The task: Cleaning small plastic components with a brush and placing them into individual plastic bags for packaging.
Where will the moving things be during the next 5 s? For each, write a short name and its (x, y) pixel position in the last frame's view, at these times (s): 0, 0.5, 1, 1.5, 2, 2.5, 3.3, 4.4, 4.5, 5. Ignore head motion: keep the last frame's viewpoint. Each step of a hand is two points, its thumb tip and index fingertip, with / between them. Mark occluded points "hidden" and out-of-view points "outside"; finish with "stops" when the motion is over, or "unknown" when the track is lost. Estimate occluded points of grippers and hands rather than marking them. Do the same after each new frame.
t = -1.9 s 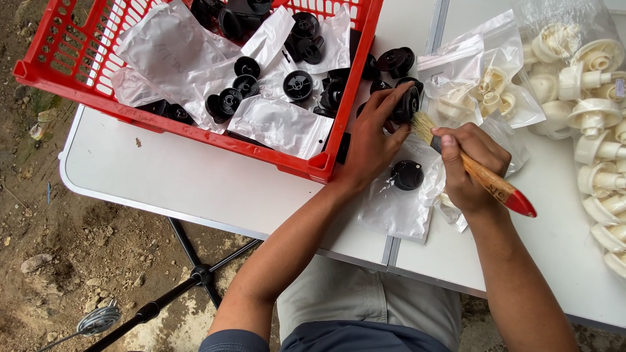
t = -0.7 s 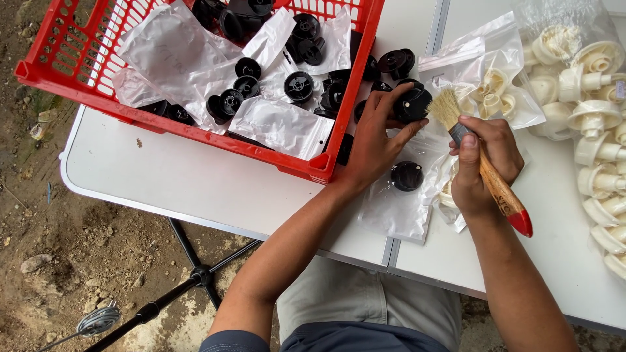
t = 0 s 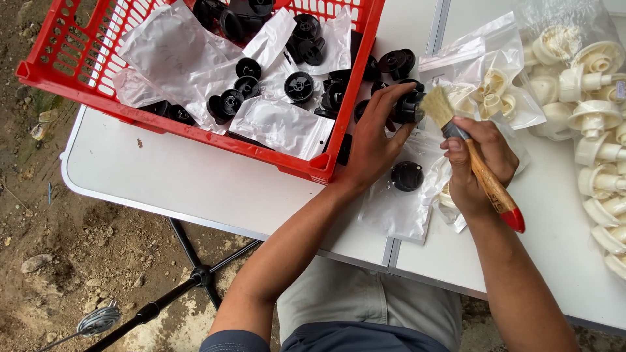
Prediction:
wooden paintbrush with red tip: (474, 159) (469, 165) (470, 155) (472, 157) (473, 149) (463, 157) (464, 156) (474, 132) (475, 129) (494, 118)
black round plastic spool: (408, 106) (407, 111) (409, 111) (405, 101) (406, 106) (393, 107) (393, 103) (437, 131) (440, 130) (460, 116)
left hand: (412, 128)/(413, 85) (400, 134)/(418, 88) (407, 129)/(423, 87) (420, 118)/(406, 87) (419, 118)/(399, 104) (407, 101)/(390, 96) (405, 105)/(399, 83) (429, 148)/(447, 106) (433, 152)/(443, 106) (428, 157)/(431, 122)
right hand: (449, 138)/(457, 119) (447, 141)/(442, 131) (448, 128)/(437, 121) (453, 137)/(451, 120) (450, 131)/(454, 108) (443, 137)/(439, 121) (446, 134)/(439, 119) (432, 135)/(472, 113) (429, 140)/(472, 112) (455, 124)/(484, 99)

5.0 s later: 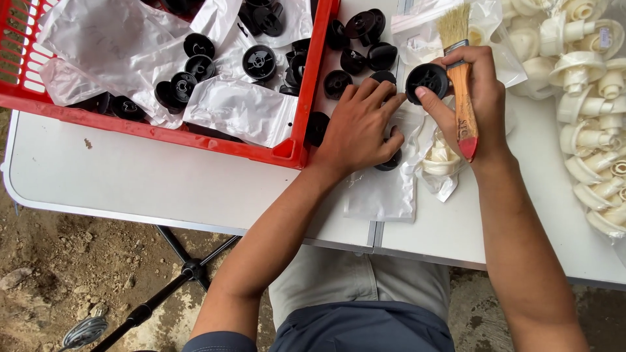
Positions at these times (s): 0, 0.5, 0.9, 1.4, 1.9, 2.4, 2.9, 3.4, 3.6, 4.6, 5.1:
wooden paintbrush with red tip: (461, 82) (442, 92) (448, 91) (445, 89) (457, 89) (478, 75) (455, 84) (452, 86) (452, 83) (438, 85) (438, 85)
black round plastic spool: (426, 83) (415, 96) (419, 95) (416, 93) (424, 91) (434, 78) (415, 89) (414, 93) (413, 90) (408, 90) (406, 90)
clear zip plastic bag: (385, 176) (385, 176) (387, 172) (383, 166) (382, 169) (380, 162) (370, 161) (370, 164) (368, 165) (362, 160) (363, 161)
black round plastic spool with white dot: (388, 158) (388, 158) (388, 158) (388, 158) (388, 158) (388, 158) (373, 156) (373, 159) (372, 158) (365, 154) (366, 155)
left hand: (398, 130)/(399, 93) (395, 126)/(381, 108) (390, 111)/(394, 105) (387, 104)/(390, 98) (387, 106)/(390, 101) (381, 108)/(383, 104) (385, 107)/(382, 99) (387, 110)/(384, 104) (387, 109)/(384, 105) (384, 95)/(384, 101) (388, 97)/(385, 101)
right hand: (422, 93)/(448, 63) (408, 106)/(430, 77) (414, 104)/(436, 75) (409, 102)/(430, 75) (420, 99)/(444, 69) (437, 88)/(467, 55) (417, 101)/(444, 63) (415, 105)/(440, 67) (412, 105)/(441, 65) (401, 97)/(428, 68) (399, 94)/(428, 67)

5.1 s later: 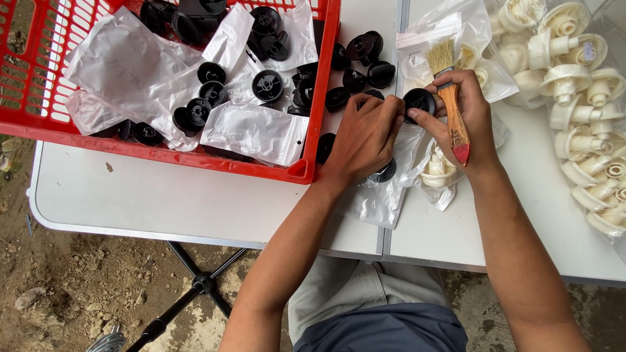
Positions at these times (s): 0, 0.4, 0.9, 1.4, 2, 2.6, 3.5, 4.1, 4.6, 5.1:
wooden paintbrush with red tip: (449, 100) (450, 99) (445, 105) (436, 107) (432, 110) (430, 117) (428, 120) (430, 130) (447, 118) (452, 114)
black round plastic spool: (418, 105) (418, 103) (415, 107) (414, 107) (407, 113) (403, 118) (403, 125) (392, 142) (399, 136) (403, 132)
clear zip plastic bag: (382, 176) (383, 177) (381, 177) (382, 173) (387, 174) (386, 173) (382, 175) (382, 168) (389, 154) (391, 145)
black round plastic spool with white dot: (382, 169) (383, 170) (380, 171) (381, 166) (385, 169) (380, 168) (377, 172) (377, 170) (385, 163) (389, 158)
left hand: (402, 114)/(399, 117) (405, 117)/(403, 119) (402, 114)/(398, 119) (398, 112)/(395, 112) (376, 121)/(387, 104) (379, 111)/(385, 104) (382, 114)/(394, 107) (377, 101)/(384, 97) (403, 106)/(365, 77) (405, 120)/(375, 84)
right hand: (411, 109)/(438, 82) (412, 107)/(440, 79) (415, 120)/(427, 88) (403, 131)/(423, 90) (405, 135)/(418, 96) (406, 140)/(412, 102) (405, 140)/(411, 107) (400, 135)/(403, 119) (420, 119)/(422, 109) (424, 116)/(431, 104)

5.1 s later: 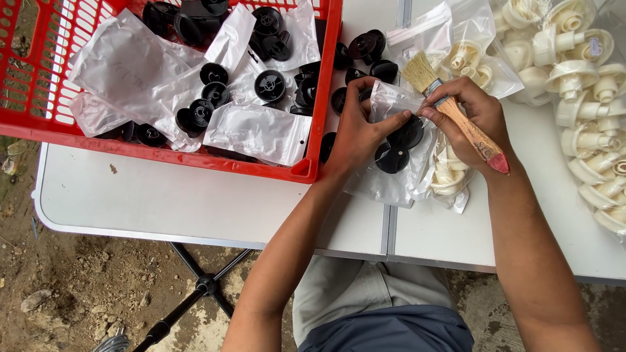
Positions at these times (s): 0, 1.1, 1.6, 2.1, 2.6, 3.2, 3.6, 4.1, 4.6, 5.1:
wooden paintbrush with red tip: (455, 112) (462, 107) (448, 113) (448, 117) (446, 116) (463, 116) (449, 119) (448, 131) stops
black round plastic spool: (405, 131) (402, 148) (394, 147) (396, 152) stops
black round plastic spool with white dot: (391, 157) (389, 173) (379, 172) (382, 180) stops
black round plastic spool: (339, 100) (339, 100) (339, 100) (351, 92) (362, 84) (379, 94) (376, 91) (377, 93) (383, 91) (381, 89)
left hand: (407, 119)/(376, 83) (401, 124)/(393, 97) (389, 106)/(384, 93) (359, 120)/(371, 86) (368, 93)/(360, 63) (368, 94)/(364, 68) (364, 94)/(365, 67) (366, 95)/(370, 71) (377, 93)/(378, 70) (378, 90)/(376, 67)
right hand: (426, 114)/(433, 102) (432, 109)/(440, 95) (432, 114)/(429, 98) (437, 114)/(431, 101) (434, 110)/(429, 99) (439, 102)/(430, 82) (425, 108)/(422, 87) (425, 115)/(424, 98) (420, 115)/(417, 102) (420, 118)/(414, 108)

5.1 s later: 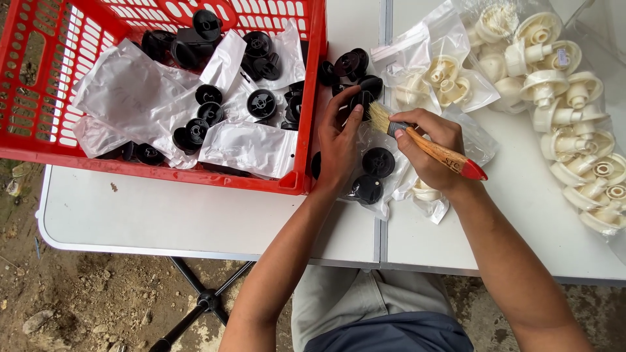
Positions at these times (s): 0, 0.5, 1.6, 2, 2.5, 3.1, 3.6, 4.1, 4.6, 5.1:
left hand: (359, 106)/(357, 85) (358, 104)/(355, 90) (353, 103)/(346, 86) (354, 109)/(347, 88) (361, 125)/(360, 82) (366, 126)/(372, 84) (369, 120)/(371, 85) (380, 120)/(373, 85) (370, 122)/(372, 86) (386, 120)/(378, 84)
right hand: (399, 130)/(393, 121) (399, 132)/(391, 125) (393, 128)/(389, 115) (394, 130)/(386, 130) (403, 121)/(397, 112) (406, 123)/(396, 125) (416, 122)/(402, 124) (420, 116)/(407, 108) (412, 124)/(400, 128) (424, 122)/(414, 109)

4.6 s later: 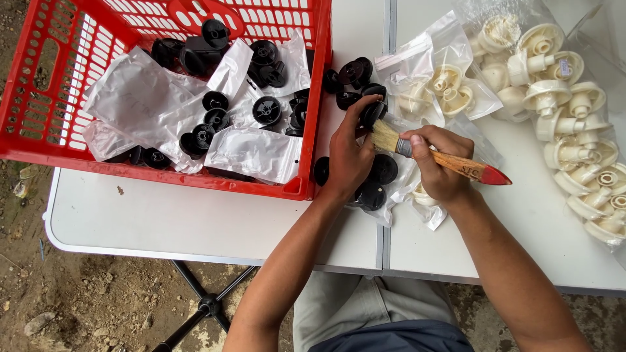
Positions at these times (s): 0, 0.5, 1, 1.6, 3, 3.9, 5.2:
wooden paintbrush with red tip: (439, 157) (439, 149) (439, 154) (437, 158) (454, 152) (442, 160) (441, 156)
black round plastic spool: (372, 115) (372, 116) (371, 114) (372, 116) (380, 113) (383, 122) (381, 118)
left hand: (374, 131)/(377, 96) (389, 129)/(382, 94) (381, 125)/(372, 87) (374, 126)/(361, 97) (379, 125)/(362, 102) (373, 126)/(364, 108) (370, 121)/(366, 109)
right hand: (416, 133)/(404, 137) (427, 131)/(418, 119) (424, 132)/(413, 125) (417, 134)/(406, 134) (448, 127)/(427, 126) (420, 136)/(405, 139) (422, 135)/(409, 134)

